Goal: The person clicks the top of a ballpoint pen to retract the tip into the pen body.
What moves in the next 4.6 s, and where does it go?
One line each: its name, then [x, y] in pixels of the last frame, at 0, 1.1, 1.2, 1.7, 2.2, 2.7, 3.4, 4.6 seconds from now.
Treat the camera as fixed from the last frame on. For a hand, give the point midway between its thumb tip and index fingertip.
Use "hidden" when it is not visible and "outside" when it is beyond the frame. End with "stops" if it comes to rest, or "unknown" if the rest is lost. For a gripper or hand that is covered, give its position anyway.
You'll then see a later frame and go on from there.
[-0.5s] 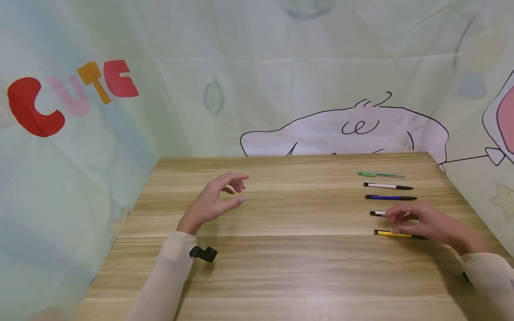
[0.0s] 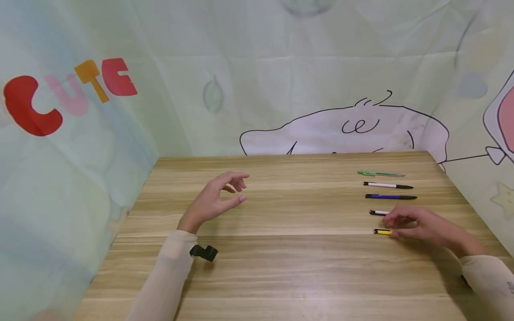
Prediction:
yellow ballpoint pen with black grip: [398, 234] [399, 227] [399, 226] [401, 215] [400, 210] [395, 204] [385, 193] [373, 186]
left hand: [239, 186] [243, 185] [244, 185] [247, 184] [249, 184] [252, 183] [262, 181] [299, 171]
right hand: [375, 227] [379, 226] [380, 224] [383, 214] [384, 208] [380, 201] [373, 189] [362, 181]

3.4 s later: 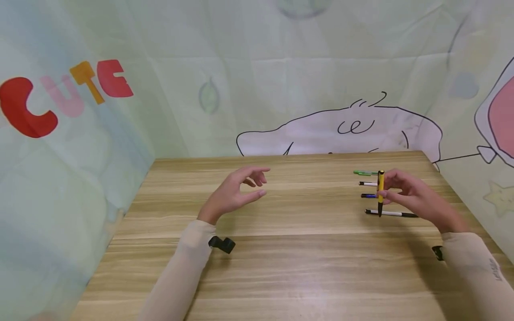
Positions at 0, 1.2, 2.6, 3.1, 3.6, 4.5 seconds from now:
yellow ballpoint pen with black grip: [381, 193] [368, 185] [359, 181] stops
left hand: [259, 181] [295, 171] [328, 171] [339, 171] [346, 172] [346, 174]
right hand: [369, 189] [357, 180] [349, 177] stops

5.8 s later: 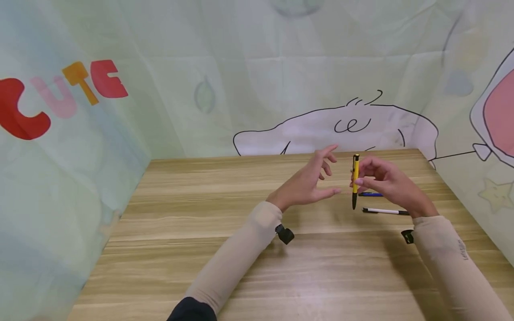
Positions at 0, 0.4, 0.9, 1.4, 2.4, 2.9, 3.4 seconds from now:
yellow ballpoint pen with black grip: [355, 182] [359, 185] [365, 190] [373, 199] [385, 217] [390, 226] [393, 231]
left hand: [328, 169] [298, 167] [275, 175] [254, 177] [234, 174] stops
right hand: [344, 177] [345, 180] [351, 187] [359, 196] [368, 215] [371, 224] [371, 231]

